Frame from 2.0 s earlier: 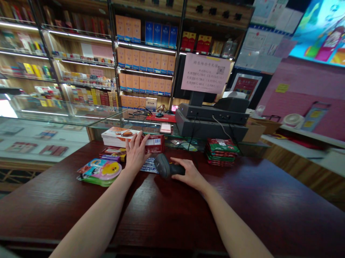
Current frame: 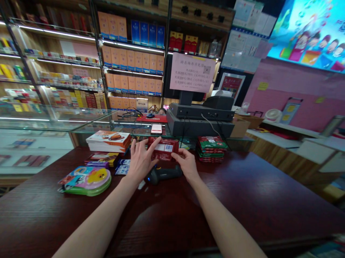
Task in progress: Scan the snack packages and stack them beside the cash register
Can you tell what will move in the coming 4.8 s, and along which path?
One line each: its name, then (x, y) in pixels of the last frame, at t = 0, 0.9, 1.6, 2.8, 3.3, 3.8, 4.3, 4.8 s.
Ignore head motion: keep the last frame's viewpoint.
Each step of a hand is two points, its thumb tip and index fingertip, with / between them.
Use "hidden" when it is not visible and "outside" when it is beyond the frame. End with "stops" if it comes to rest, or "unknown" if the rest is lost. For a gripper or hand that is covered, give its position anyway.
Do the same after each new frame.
red and teal snack packet: (164, 149) (169, 147) (162, 148) (165, 147) (168, 147) (168, 144) (175, 143) (195, 140)
left hand: (156, 157)/(159, 138) (156, 151)/(159, 138) (146, 152)/(152, 150) (147, 152)/(156, 145) (157, 158)/(159, 144) (156, 155)/(162, 141) (163, 153)/(169, 139) (185, 149)/(190, 137)
right hand: (171, 153)/(173, 153) (176, 152)/(177, 153) (170, 157)/(173, 148) (172, 158)/(176, 145) (174, 158)/(178, 145) (175, 156)/(178, 142) (181, 154)/(184, 140) (202, 150)/(204, 138)

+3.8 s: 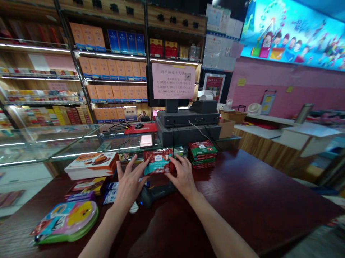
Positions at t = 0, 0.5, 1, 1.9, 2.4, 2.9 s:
red and teal snack packet: (158, 161) (166, 158) (188, 151) (205, 142) stops
left hand: (147, 175)/(150, 160) (154, 171)/(158, 156) (176, 162)/(179, 149) (197, 153)/(198, 144) stops
right hand: (167, 171)/(168, 157) (173, 168)/(174, 153) (194, 160)/(194, 147) (211, 151)/(210, 140) stops

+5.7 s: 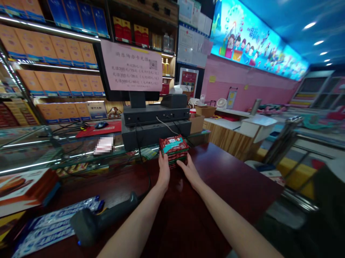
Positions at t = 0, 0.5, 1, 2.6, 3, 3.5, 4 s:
right hand: (178, 160)/(183, 148) (182, 158)/(187, 147) (184, 157)/(190, 146) (163, 168)/(167, 156) (155, 167)/(159, 155) (159, 164)/(164, 152) (156, 164)/(161, 153)

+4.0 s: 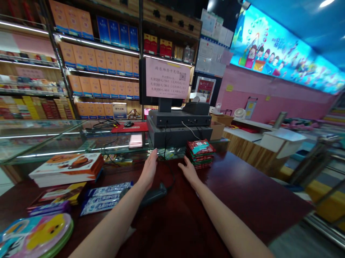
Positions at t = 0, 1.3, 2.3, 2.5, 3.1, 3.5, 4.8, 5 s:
white and orange Dove chocolate box: (67, 164) (67, 164) (67, 164) (67, 164) (74, 165) (76, 164) (132, 156) (137, 158)
left hand: (154, 151)/(157, 148) (121, 160)/(126, 156) (80, 162)/(84, 156) (64, 162)/(69, 156) (42, 168)/(40, 164) (37, 168)/(37, 165) (108, 165)/(108, 156) (114, 170)/(112, 158)
right hand: (178, 163)/(182, 155) (175, 164)/(177, 156) (129, 170)/(131, 158) (115, 172)/(118, 159) (87, 177)/(89, 159) (85, 179)/(83, 161) (145, 170)/(149, 153) (150, 171)/(154, 155)

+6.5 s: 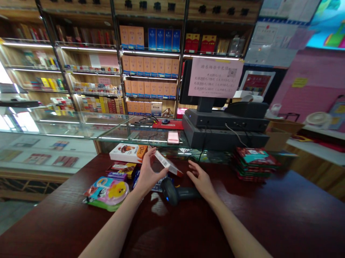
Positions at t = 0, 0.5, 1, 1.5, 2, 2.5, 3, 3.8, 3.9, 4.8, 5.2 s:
dark gray barcode scanner: (180, 193) (180, 193) (180, 193) (180, 193) (177, 193) (177, 191) (187, 181) (191, 178) (191, 178) (171, 199) (176, 197)
left hand: (167, 168)/(155, 149) (168, 167)/(154, 149) (161, 164)/(160, 151) (158, 164)/(160, 156) (158, 164)/(159, 155) (157, 164)/(157, 153) (158, 164)/(158, 154) (158, 163)/(157, 155) (159, 164)/(158, 155) (157, 164)/(158, 158) (156, 164)/(158, 158)
right hand: (188, 172)/(188, 161) (177, 179)/(173, 163) (179, 177)/(180, 157) (191, 173)/(189, 156) (183, 210)/(176, 178) (184, 200)/(177, 185) (193, 193)/(187, 175) (197, 190)/(192, 176) (197, 190)/(192, 176) (177, 213)/(170, 191) (187, 173)/(183, 169)

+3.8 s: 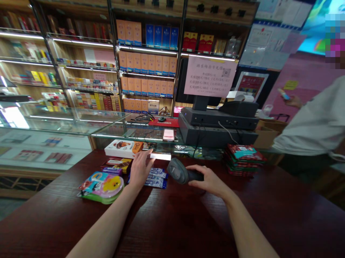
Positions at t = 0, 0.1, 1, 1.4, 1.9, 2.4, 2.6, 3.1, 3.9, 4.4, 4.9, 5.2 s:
dark gray barcode scanner: (184, 173) (184, 173) (165, 192) (169, 190) stops
white and orange Dove chocolate box: (158, 155) (158, 155) (158, 154) (159, 155) (164, 156) (168, 156) (169, 156) (183, 156) (202, 162) (204, 165) (209, 166) (210, 166)
left hand: (153, 158)/(152, 150) (153, 159)/(153, 151) (152, 159)/(153, 153) (151, 159)/(153, 154) (152, 158)/(154, 154) (153, 156)/(154, 152) (153, 156)/(154, 151) (166, 158)/(165, 152) (194, 166)/(192, 163) (199, 169)/(196, 167) unknown
right hand: (189, 183)/(185, 171) (189, 183)/(185, 170) (170, 205)/(164, 184) (180, 168)/(177, 164) (184, 162)/(184, 156) (187, 157)/(185, 155) (188, 157)/(186, 155) (203, 158)/(201, 155) (216, 170)/(216, 164) (217, 177)/(218, 167) (213, 178)/(210, 166) (213, 179)/(211, 167)

